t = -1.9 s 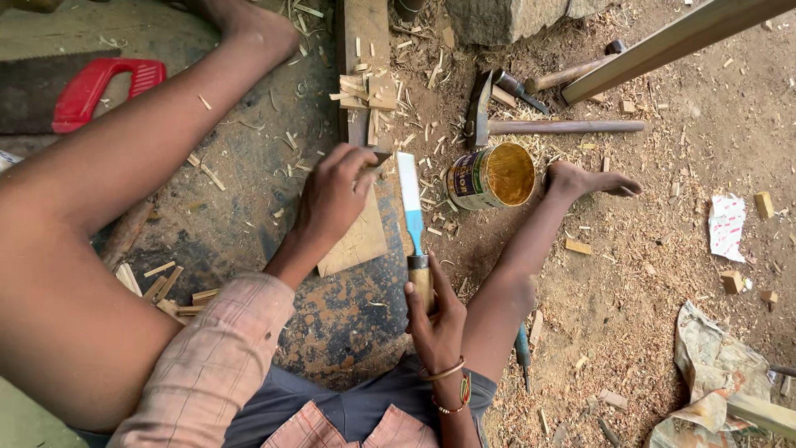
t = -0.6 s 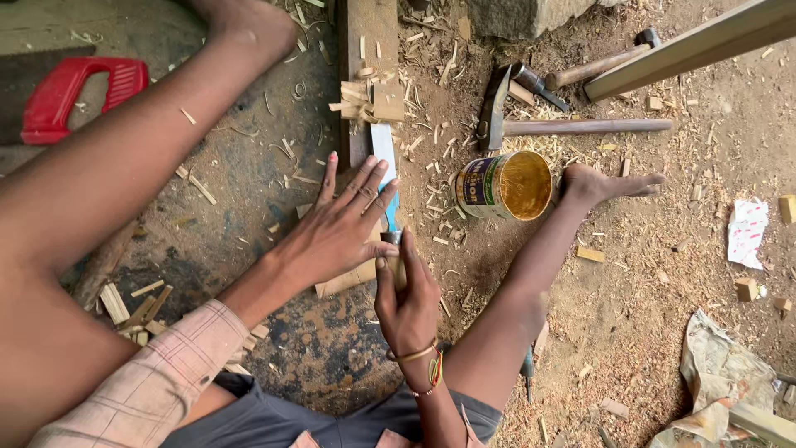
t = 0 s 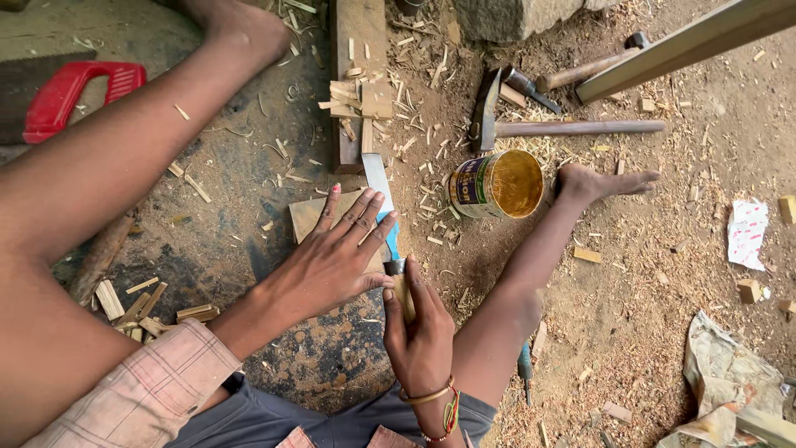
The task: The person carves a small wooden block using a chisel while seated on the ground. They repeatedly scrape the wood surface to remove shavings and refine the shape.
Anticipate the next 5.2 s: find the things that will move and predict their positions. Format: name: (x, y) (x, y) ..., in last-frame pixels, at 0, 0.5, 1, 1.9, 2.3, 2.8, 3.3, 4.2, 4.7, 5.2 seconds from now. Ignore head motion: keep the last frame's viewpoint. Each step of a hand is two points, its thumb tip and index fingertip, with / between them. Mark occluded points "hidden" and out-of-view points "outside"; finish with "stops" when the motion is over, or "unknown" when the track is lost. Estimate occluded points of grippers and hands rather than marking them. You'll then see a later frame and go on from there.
chisel with blue and silver blade and wooden handle: (391, 239) (383, 223) (379, 208) (400, 241) (385, 241) (376, 230) (377, 217) (384, 243) (383, 239) (375, 231)
left hand: (390, 287)/(387, 212) (383, 263)/(384, 194) (377, 258)/(381, 174) (365, 200)/(350, 149) (378, 222)/(370, 171) (393, 303)/(375, 219) (384, 267)/(378, 196) (392, 312)/(388, 235) (384, 299)/(381, 231) (383, 279)/(385, 217)
right hand: (391, 290)/(413, 257) (382, 274)/(404, 239) (376, 263)/(401, 228) (398, 297)/(422, 262) (385, 294)/(406, 258) (387, 294)/(396, 246) (378, 270)/(394, 229) (391, 306)/(409, 262) (384, 298)/(410, 265) (373, 292)/(396, 260)

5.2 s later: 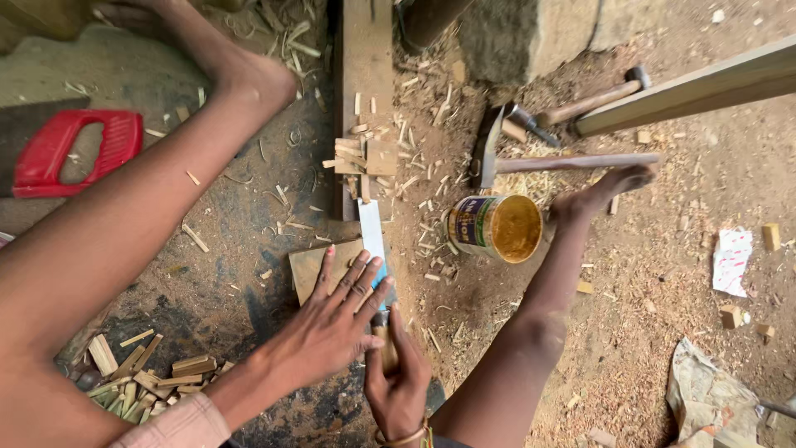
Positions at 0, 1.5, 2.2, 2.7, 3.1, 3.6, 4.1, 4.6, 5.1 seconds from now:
chisel with blue and silver blade and wooden handle: (379, 284) (386, 301) (382, 297) (419, 307) (384, 304) (383, 275) (371, 272) (375, 291) (374, 290)
left hand: (388, 339)/(391, 275) (385, 336)/(382, 286) (376, 320)/(374, 268) (358, 267)/(342, 223) (364, 291)/(373, 258) (364, 289)/(368, 246) (373, 290)/(361, 235) (375, 298)/(359, 244) (382, 309)/(373, 308)
right hand: (375, 343)/(399, 309) (385, 357)/(403, 317) (376, 336)/(394, 299) (412, 361)/(434, 321) (386, 364)/(406, 324) (387, 333)/(404, 298) (370, 324)/(388, 291) (374, 336)/(392, 302) (363, 344)/(386, 309)

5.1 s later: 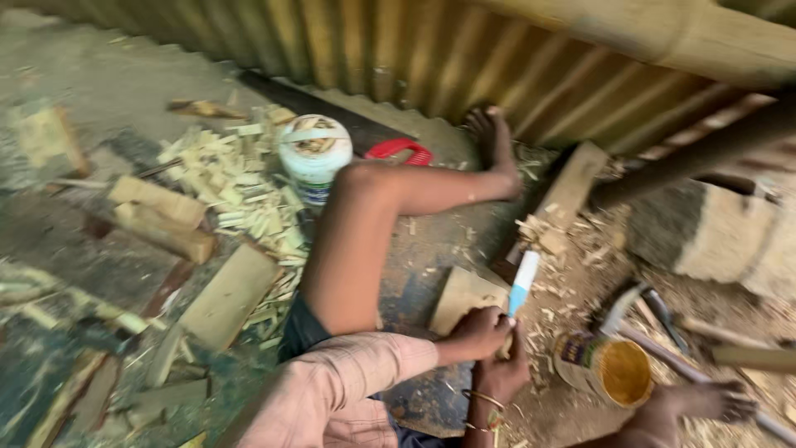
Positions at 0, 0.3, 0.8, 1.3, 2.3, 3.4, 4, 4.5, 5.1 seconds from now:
chisel with blue and silver blade and wooden handle: (515, 305) (507, 292) (537, 289) (559, 314) (573, 295) (551, 315) (549, 303) (553, 281) (553, 298)
small narrow wooden block: (551, 241) (551, 241) (551, 241) (551, 241) (551, 241) (563, 244) (564, 231) stops
left hand: (511, 323)/(498, 324) (504, 309)/(491, 331) (533, 310)/(525, 324) (556, 320)/(546, 340) (560, 294)/(550, 297) (546, 252)/(547, 244) (543, 305)/(548, 282) (541, 312)/(551, 265) (553, 310)/(559, 259)
right hand: (486, 334)/(518, 321) (480, 321)/(512, 307) (527, 323)/(545, 310) (544, 348)/(571, 334) (551, 318)/(580, 311) (533, 350)/(561, 339) (539, 333)/(560, 322) (542, 314)/(563, 301) (532, 332)/(560, 323)

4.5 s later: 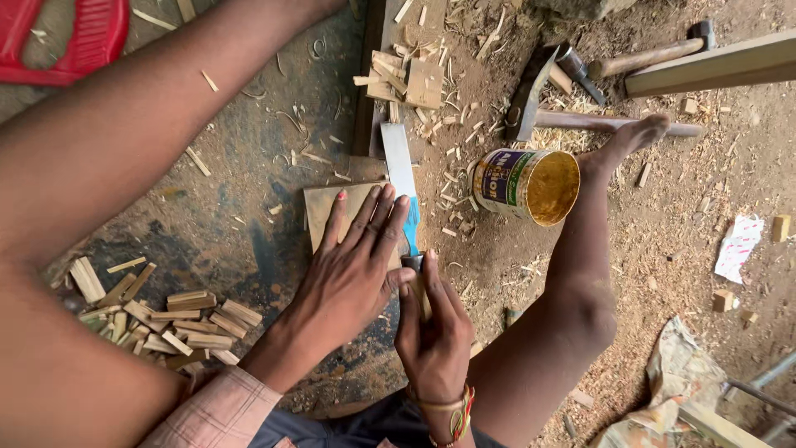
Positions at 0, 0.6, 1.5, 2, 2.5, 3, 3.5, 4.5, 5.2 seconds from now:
chisel with blue and silver blade and wooden handle: (410, 228) (419, 255) (398, 275) (392, 276) (390, 257) (411, 245) (452, 244) (417, 252) (398, 262)
small narrow wooden block: (394, 112) (394, 112) (394, 112) (394, 112) (394, 112) (394, 112) (402, 148) (409, 138) (409, 138)
left hand: (411, 278)/(399, 206) (423, 279)/(404, 200) (392, 268)/(401, 280) (385, 268)/(394, 284) (398, 282)/(398, 290) (388, 252)/(394, 240) (411, 163)/(401, 133) (380, 184)/(379, 153) (401, 233)/(403, 231)
right hand: (411, 293)/(432, 258) (410, 308)/(440, 275) (389, 352)/(404, 313) (382, 350)/(400, 302) (376, 339)/(403, 291) (400, 313)/(412, 274) (432, 313)/(445, 276) (412, 324)/(428, 279) (395, 331)/(406, 289)

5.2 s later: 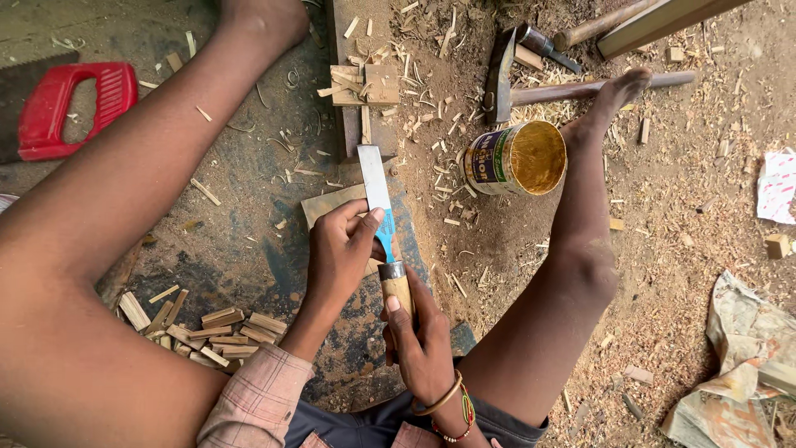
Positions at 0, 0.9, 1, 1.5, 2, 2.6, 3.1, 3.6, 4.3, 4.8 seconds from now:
chisel with blue and silver blade and wooden handle: (386, 239) (404, 204) (408, 214) (444, 229) (415, 230) (405, 230) (392, 227) (390, 231) (400, 229) (397, 225)
small narrow wooden block: (366, 126) (366, 126) (366, 126) (367, 116) (354, 120) (355, 123) (351, 117) stops
left hand: (381, 210)/(386, 211) (405, 196)/(423, 236) (408, 204)/(427, 236) (388, 139)/(365, 132) (360, 151)/(359, 142) (359, 153)/(351, 151) (357, 151)/(341, 143) (361, 152)/(345, 145) (358, 147)/(340, 156) (359, 147)/(339, 153)
right hand: (392, 301)/(400, 264) (410, 269)/(421, 233) (412, 276)/(421, 242) (445, 287)/(453, 258) (424, 292)/(439, 250) (418, 289)/(431, 246) (407, 285)/(418, 244) (396, 285)/(413, 247) (408, 296)/(413, 265) (410, 280)/(422, 251)

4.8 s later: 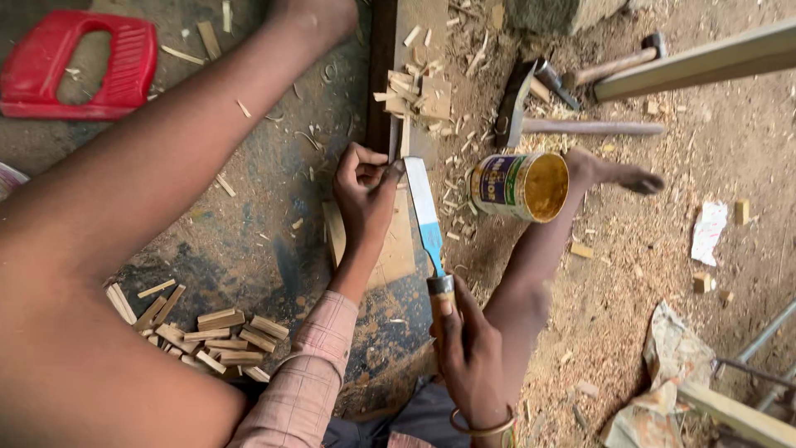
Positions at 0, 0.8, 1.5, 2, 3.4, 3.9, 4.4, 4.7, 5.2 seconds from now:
chisel with blue and silver blade and wooden handle: (434, 250) (420, 256) (427, 222) (449, 263) (437, 254) (424, 235) (417, 211) (422, 255) (421, 230)
small narrow wooden block: (405, 137) (410, 131) (410, 148) (411, 159) (406, 147) (409, 130) (407, 136) (406, 140) (405, 131)
right hand: (447, 308)/(454, 277) (426, 306)/(443, 276) (424, 260)/(442, 231) (440, 321)/(467, 282) (434, 313)/(458, 279) (426, 292)/(447, 260) (417, 259)/(440, 227) (427, 311)/(445, 277) (419, 287)/(440, 254)

